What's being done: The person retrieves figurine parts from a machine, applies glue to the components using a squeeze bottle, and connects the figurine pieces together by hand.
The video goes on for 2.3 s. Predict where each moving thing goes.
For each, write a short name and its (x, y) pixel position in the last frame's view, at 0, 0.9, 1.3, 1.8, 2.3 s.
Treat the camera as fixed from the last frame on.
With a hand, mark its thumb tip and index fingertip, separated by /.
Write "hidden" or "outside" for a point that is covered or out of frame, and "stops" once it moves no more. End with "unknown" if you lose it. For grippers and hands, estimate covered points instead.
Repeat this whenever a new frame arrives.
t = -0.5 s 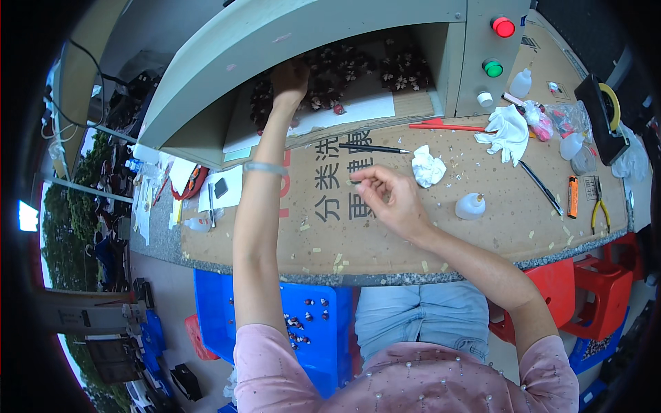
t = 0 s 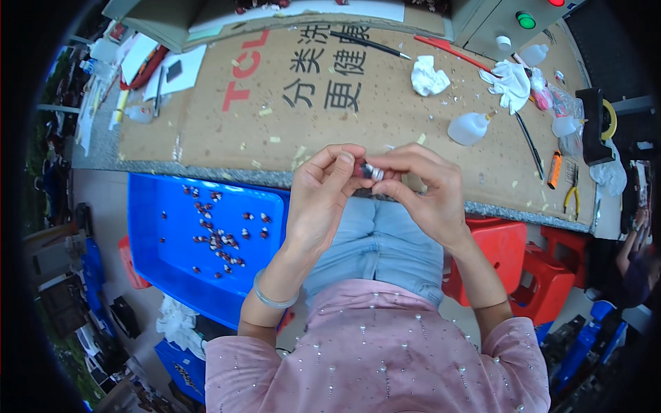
small dark red figurine: (369, 171) (403, 185) (409, 181) (409, 179) (403, 182)
white squeeze glue bottle with yellow nozzle: (468, 128) (468, 128) (470, 133) (471, 213) (458, 218)
left hand: (343, 151)/(362, 148) (408, 196)/(401, 170) (412, 191)/(411, 164) (414, 189)/(411, 164) (410, 192)/(407, 168)
right hand: (380, 189)/(375, 160) (449, 184)/(463, 166) (455, 142)/(470, 114) (450, 220)/(476, 193) (443, 225)/(462, 195)

